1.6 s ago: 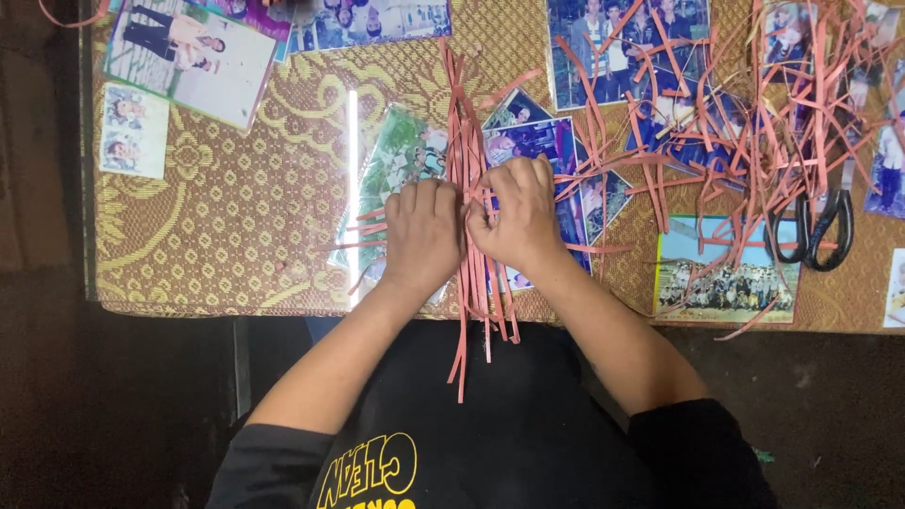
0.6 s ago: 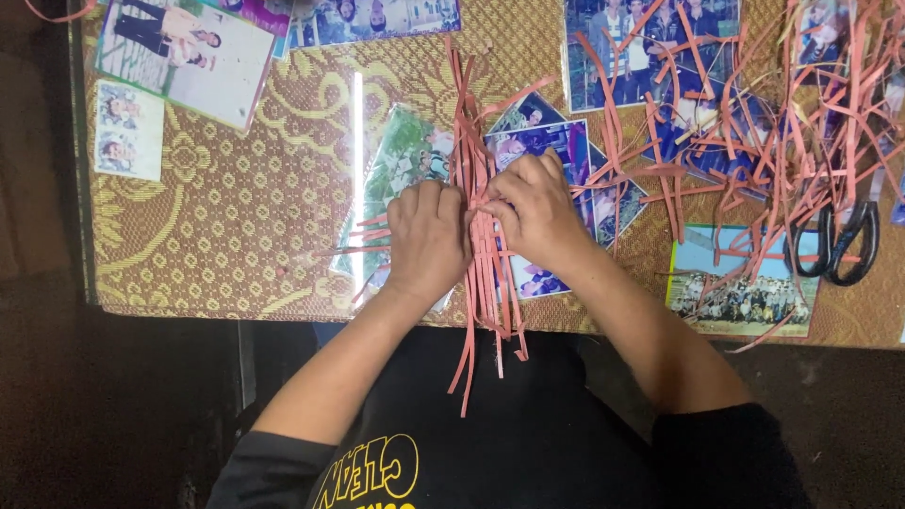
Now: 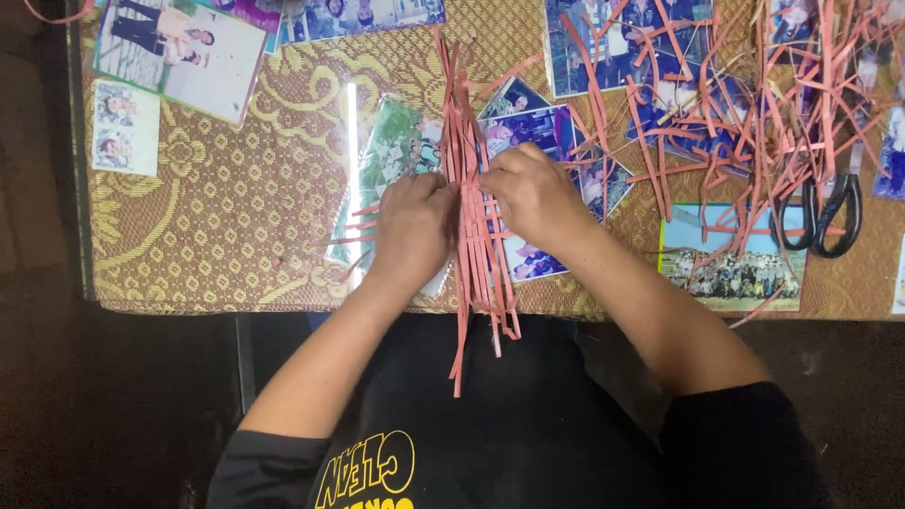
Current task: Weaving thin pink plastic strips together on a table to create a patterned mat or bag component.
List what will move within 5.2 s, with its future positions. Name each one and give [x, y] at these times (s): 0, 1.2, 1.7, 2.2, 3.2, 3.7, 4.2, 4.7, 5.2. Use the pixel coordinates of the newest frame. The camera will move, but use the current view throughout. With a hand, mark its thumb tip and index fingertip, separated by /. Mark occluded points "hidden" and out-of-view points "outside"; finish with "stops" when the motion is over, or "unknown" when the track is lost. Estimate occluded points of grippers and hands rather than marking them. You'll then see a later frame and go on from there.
bundle of interwoven pink strips: [471, 205] [477, 214] [468, 210] [468, 208] [487, 216] stops
left hand: [455, 205]/[455, 196] [449, 223]/[456, 219] [445, 219]/[450, 215] [451, 215]/[451, 209] [464, 229]/[473, 202] [463, 227]/[476, 206] [457, 227]/[469, 214] [458, 227]/[469, 216] [464, 243]/[468, 221]
right hand: [485, 181]/[485, 191] [484, 198]/[489, 192] [482, 207]/[480, 200] [485, 204]/[480, 199] [511, 218]/[503, 199] [502, 218]/[497, 196] [510, 208]/[506, 207] [507, 201]/[494, 196] [502, 218]/[501, 218]

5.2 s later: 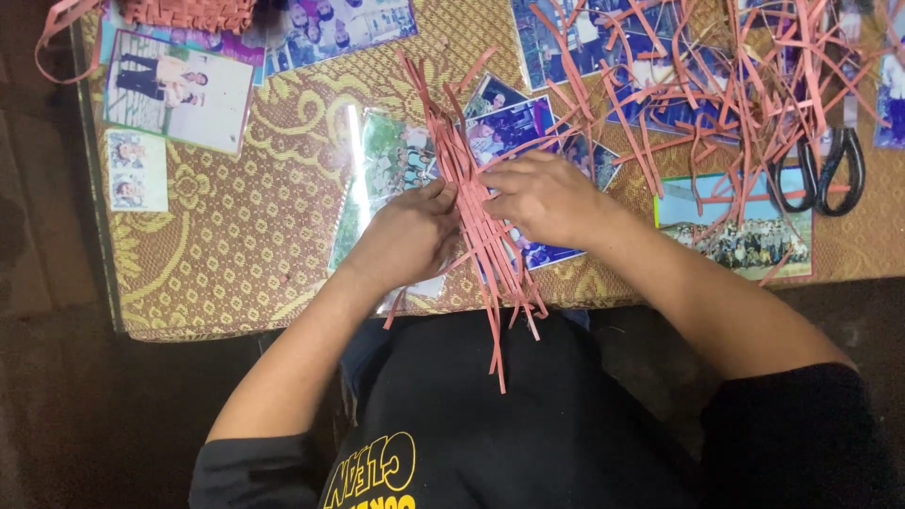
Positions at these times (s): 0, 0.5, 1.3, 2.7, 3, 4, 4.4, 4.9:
left hand: [457, 240]/[460, 219] [458, 229]/[464, 215] [463, 277]/[465, 239] [465, 242]/[461, 229] [466, 241]/[460, 227] [463, 207]/[451, 175] [463, 208]/[452, 184] [461, 212]/[450, 188]
right hand: [490, 211]/[490, 212] [493, 206]/[487, 207] [503, 246]/[494, 231] [487, 212]/[485, 210] [482, 178]/[472, 170] [481, 177]/[475, 173] [479, 177]/[477, 173] [503, 156]/[502, 156]

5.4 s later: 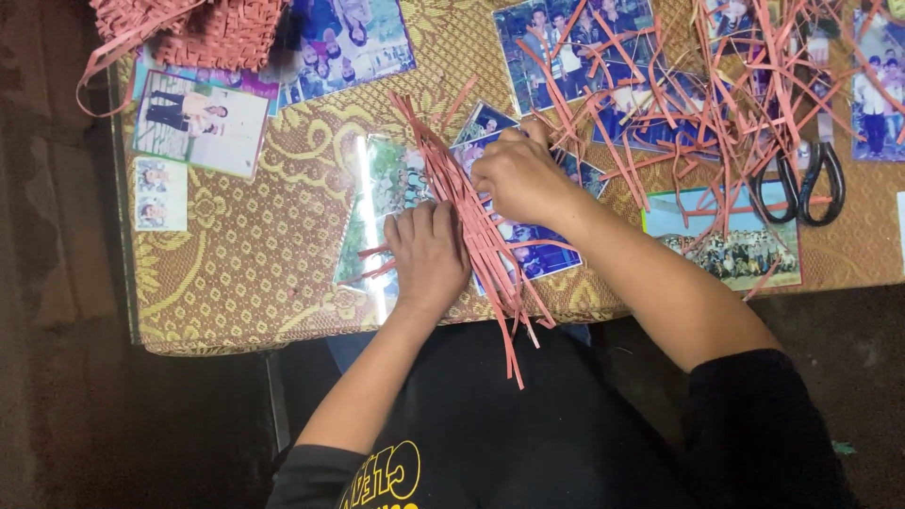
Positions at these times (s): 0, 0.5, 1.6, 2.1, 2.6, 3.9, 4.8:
left hand: [457, 229]/[449, 207] [457, 232]/[448, 210] [457, 235]/[451, 209] [457, 237]/[453, 209] [454, 258]/[457, 232] [459, 263]/[459, 238] [461, 251]/[460, 234]
right hand: [480, 187]/[486, 191] [480, 214]/[483, 213] [505, 250]/[503, 248] [500, 244]/[486, 238] [495, 248]/[473, 230] [494, 239]/[479, 232] [500, 227]/[480, 233]

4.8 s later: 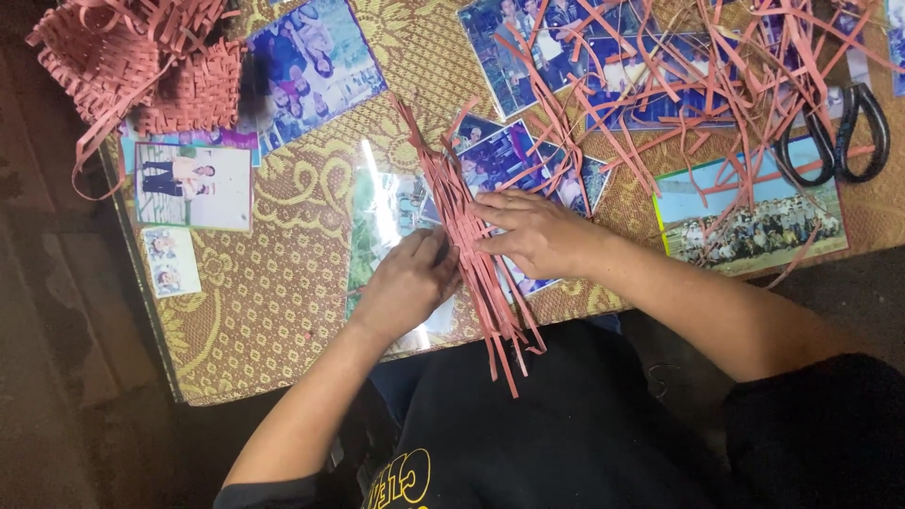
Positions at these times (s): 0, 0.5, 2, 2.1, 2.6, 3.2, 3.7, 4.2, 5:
left hand: [464, 270]/[460, 252] [468, 271]/[459, 256] [458, 283]/[456, 262] [459, 280]/[455, 263] [462, 267]/[457, 256] [465, 283]/[470, 263] [478, 260]/[473, 247] [477, 276]/[471, 242] [484, 273]/[479, 244]
right hand: [500, 241]/[480, 249] [496, 242]/[478, 248] [489, 253]/[481, 244] [490, 254]/[480, 243] [489, 250]/[481, 243] [491, 254]/[480, 247] [492, 251]/[487, 229] [490, 249]/[482, 230] [493, 259]/[479, 233]

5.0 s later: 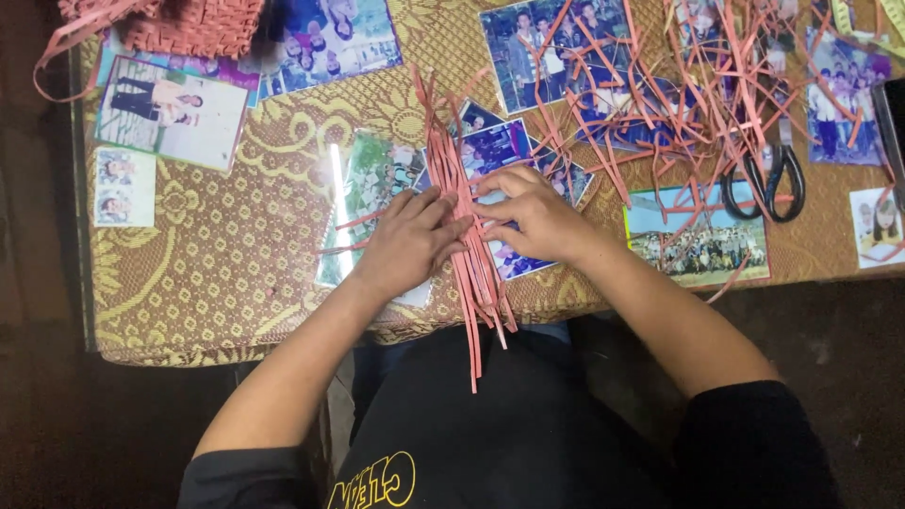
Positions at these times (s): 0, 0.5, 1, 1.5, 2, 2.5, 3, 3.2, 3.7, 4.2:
long single pink strip: hidden hidden hidden hidden [747, 45] [635, 103] outside outside hidden hidden
right hand: [481, 237]/[471, 211] [485, 237]/[480, 217] [535, 197]/[528, 192] [557, 145]/[563, 141] [702, 81]/[698, 88] [626, 100]/[630, 106] [757, 12]/[750, 18] outside outside unknown

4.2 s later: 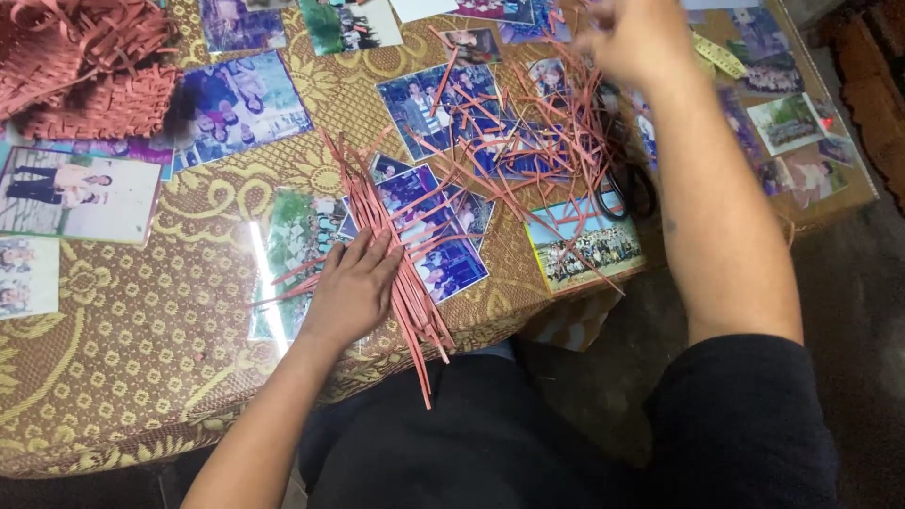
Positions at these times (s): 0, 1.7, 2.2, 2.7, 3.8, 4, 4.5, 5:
long single pink strip: hidden hidden hidden hidden [601, 75] [639, 12] [554, 164] [513, 304]

